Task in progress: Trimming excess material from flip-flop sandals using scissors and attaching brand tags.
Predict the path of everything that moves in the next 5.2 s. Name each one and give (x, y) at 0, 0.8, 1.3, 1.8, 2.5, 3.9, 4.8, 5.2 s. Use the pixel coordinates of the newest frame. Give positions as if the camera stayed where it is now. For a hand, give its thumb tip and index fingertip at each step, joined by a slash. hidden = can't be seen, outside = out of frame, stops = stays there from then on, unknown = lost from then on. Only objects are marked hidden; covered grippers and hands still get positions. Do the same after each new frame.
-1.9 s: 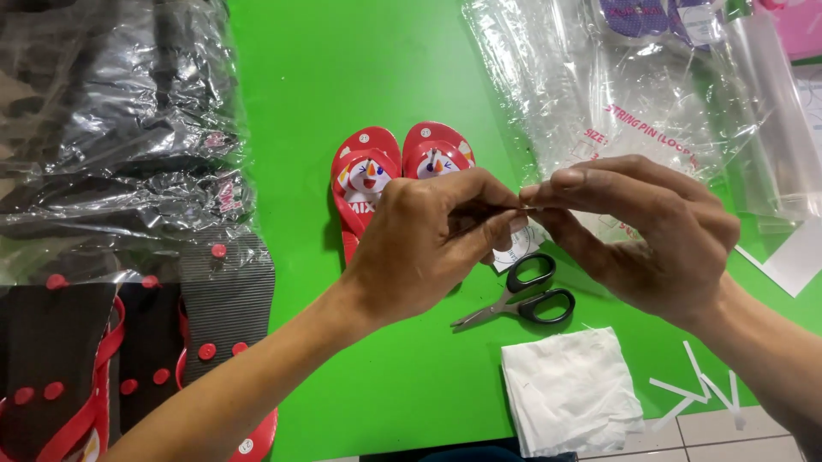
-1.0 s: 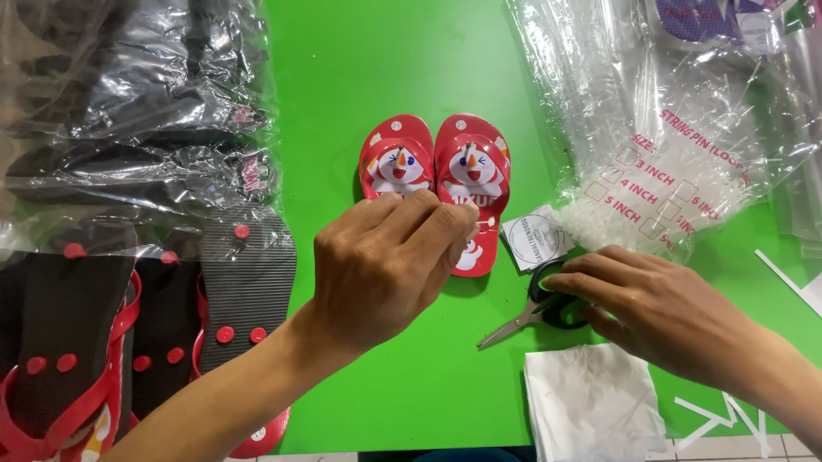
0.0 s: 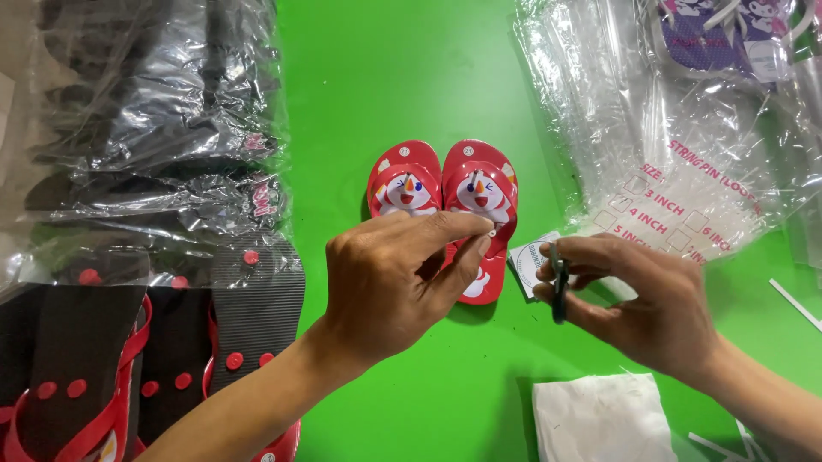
black-handled scissors: (560, 282) (539, 276) (540, 276) (540, 278) (544, 279) (538, 285) stops
thin plastic string pin: (492, 234) (487, 249) (473, 248) (478, 243) (491, 247) (481, 257) stops
left hand: (485, 239)/(485, 231) (481, 249)/(478, 253) (491, 249)/(486, 244) (490, 247)/(491, 241) (489, 252)/(487, 246) (490, 264)/(491, 258) stops
right hand: (545, 299)/(553, 248) (518, 303)/(539, 262) (520, 304)/(541, 265) (514, 310)/(538, 268) (520, 307)/(546, 271) (508, 319)/(540, 280) (507, 323)/(544, 287) (508, 311)/(546, 288)

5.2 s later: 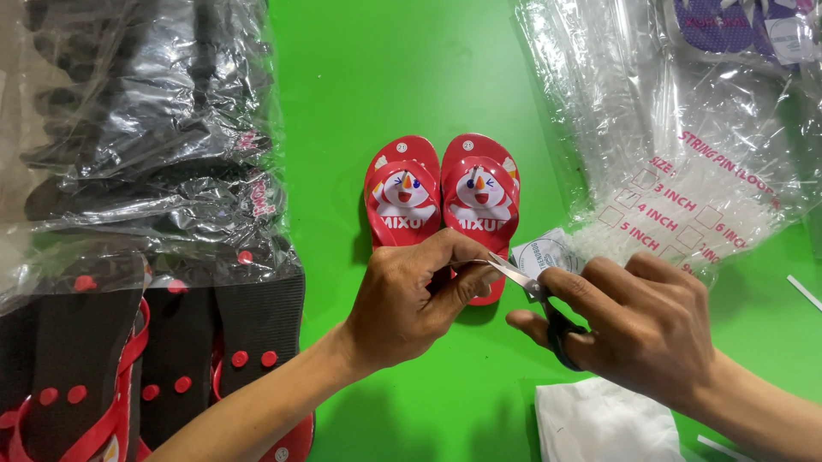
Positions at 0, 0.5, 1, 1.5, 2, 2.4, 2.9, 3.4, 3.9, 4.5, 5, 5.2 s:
black-handled scissors: (538, 293) (540, 291) (555, 289) (540, 297) (544, 292) (551, 294) (546, 295) (546, 292) (579, 280) (535, 273) (576, 243) (582, 240)
thin plastic string pin: (480, 262) (475, 257) (480, 256) (489, 265) (481, 270) (476, 264) (477, 263) (474, 276) (469, 272) (477, 276) (501, 265) (504, 267)
right hand: (508, 314)/(548, 290) (512, 313)/(550, 289) (519, 326)/(550, 277) (509, 328)/(546, 292) (512, 322)/(548, 288) (525, 331)/(560, 287) (519, 336)/(553, 290) (517, 312)/(556, 293) (519, 309)/(535, 256) (493, 284)/(501, 248) (531, 274)/(530, 232) (535, 281)/(534, 236)

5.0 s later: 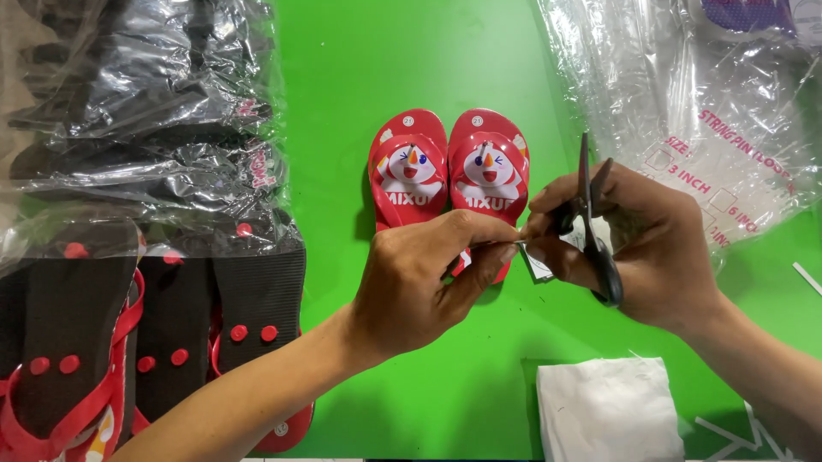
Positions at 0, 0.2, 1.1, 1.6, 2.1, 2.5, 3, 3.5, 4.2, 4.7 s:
black-handled scissors: (590, 221) (597, 219) (587, 262) (599, 222) (597, 242) (597, 248) (632, 216) (606, 259) (540, 272) (540, 271)
thin plastic string pin: (511, 243) (515, 244) (516, 257) (521, 257) (507, 257) (517, 260) (532, 231) (525, 251) (536, 190) (542, 202)
left hand: (506, 247)/(509, 236) (503, 246)/(509, 238) (508, 260)/(501, 259) (516, 260)/(515, 255) (512, 260)/(511, 254) (517, 250)/(518, 254) (529, 247)/(530, 245) (508, 252)/(518, 252) (486, 237)/(487, 234) (485, 244)/(494, 235)
right hand: (541, 253)/(542, 209) (545, 260)/(546, 213) (527, 271)/(541, 238) (545, 271)/(545, 231) (547, 274)/(549, 234) (539, 272)/(546, 235) (566, 262)/(572, 214) (539, 294)/(549, 247) (510, 310)/(531, 262) (511, 300)/(534, 258)

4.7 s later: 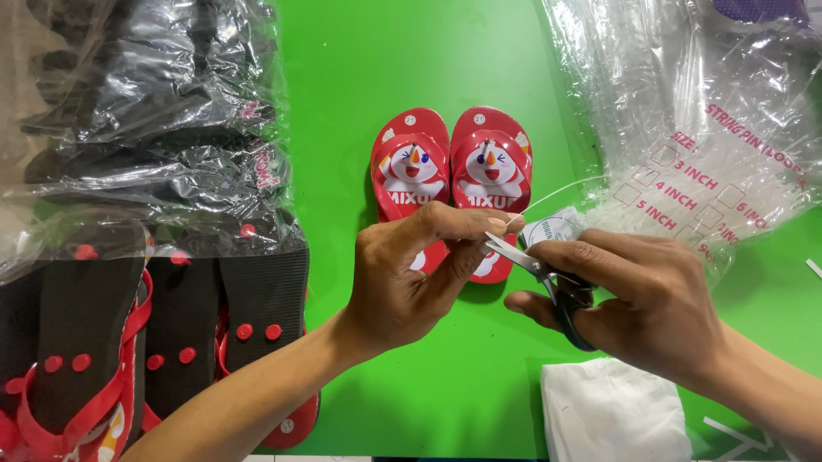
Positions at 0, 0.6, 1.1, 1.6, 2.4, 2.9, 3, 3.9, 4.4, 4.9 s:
thin plastic string pin: (542, 200) (540, 204) (537, 208) (529, 218) (487, 219) (493, 215) (498, 223) (489, 239) (508, 274) (507, 273)
left hand: (485, 242)/(494, 233) (486, 247)/(498, 235) (486, 246)/(498, 237) (491, 246)/(496, 235) (477, 237)/(476, 240) (479, 239)/(478, 234) (480, 239)/(480, 232) (488, 249)/(484, 249) (496, 262)/(486, 262) (496, 261)/(483, 262)
right hand: (514, 298)/(537, 256) (517, 283)/(551, 258) (517, 288)/(551, 260) (517, 273)/(560, 274) (524, 334)/(537, 273) (520, 322)/(539, 271) (519, 320)/(539, 265) (521, 272)/(552, 248) (519, 273)/(550, 253) (519, 271)/(553, 260)

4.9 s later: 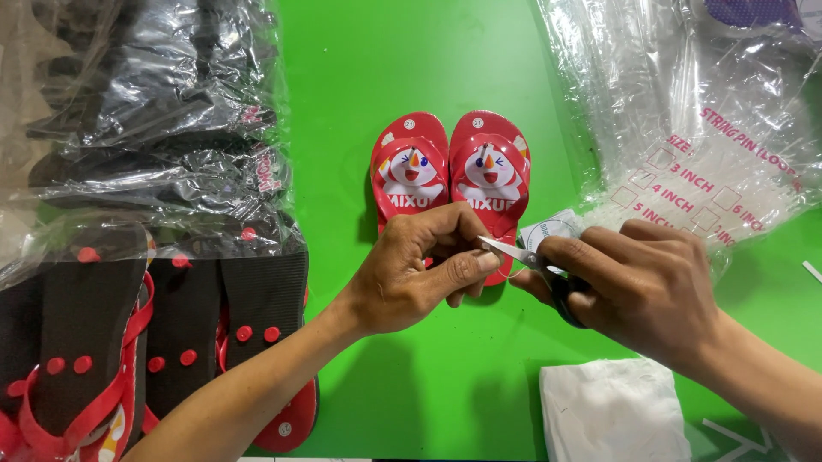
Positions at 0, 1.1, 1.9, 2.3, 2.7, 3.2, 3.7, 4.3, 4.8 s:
black-handled scissors: (536, 262) (569, 253) (578, 251) (608, 243) (542, 263) (536, 268) (538, 275) stops
thin plastic string pin: (506, 275) (496, 247) (516, 252) (518, 249) (536, 199) (529, 192) (530, 190) (541, 209) (537, 202)
left hand: (495, 262)/(482, 264) (503, 257)/(494, 257) (501, 259)/(503, 250) (503, 258)/(502, 252) (486, 249)/(485, 239) (485, 257)/(487, 249) (483, 262)/(484, 251) (484, 265)/(486, 254) (485, 265)/(478, 260)
right hand: (518, 273)/(552, 262) (524, 274)/(530, 235) (548, 271)/(552, 232) (562, 247)/(588, 218) (516, 287)/(542, 250) (504, 291)/(534, 254) (498, 299)/(535, 263) (502, 307)/(542, 266) (497, 314)/(538, 267)

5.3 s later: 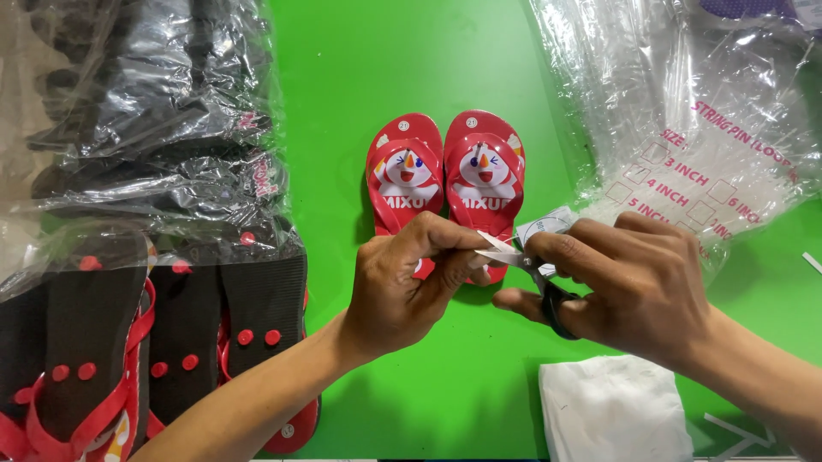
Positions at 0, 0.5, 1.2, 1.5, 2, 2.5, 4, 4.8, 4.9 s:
black-handled scissors: (529, 263) (531, 263) (527, 266) (526, 268) (526, 264) (563, 253) (576, 264) (560, 253) (561, 256)
thin plastic string pin: (511, 239) (515, 241) (523, 175) (508, 178) (512, 180) (517, 257) (522, 259) (489, 256) (491, 255)
left hand: (477, 260)/(479, 248) (477, 257)/(475, 247) (479, 256)/(472, 242) (480, 259)/(470, 247) (481, 254)/(473, 243) (506, 262)/(500, 259) (515, 261)/(511, 256) (484, 251)/(485, 247) (481, 253)/(482, 249)
right hand: (496, 299)/(534, 253) (502, 290)/(541, 257) (493, 301)/(526, 254) (493, 304)/(526, 257) (493, 303)/(527, 263) (522, 270)/(544, 232) (527, 270)/(535, 234) (554, 274)/(549, 234) (576, 263)/(553, 229)

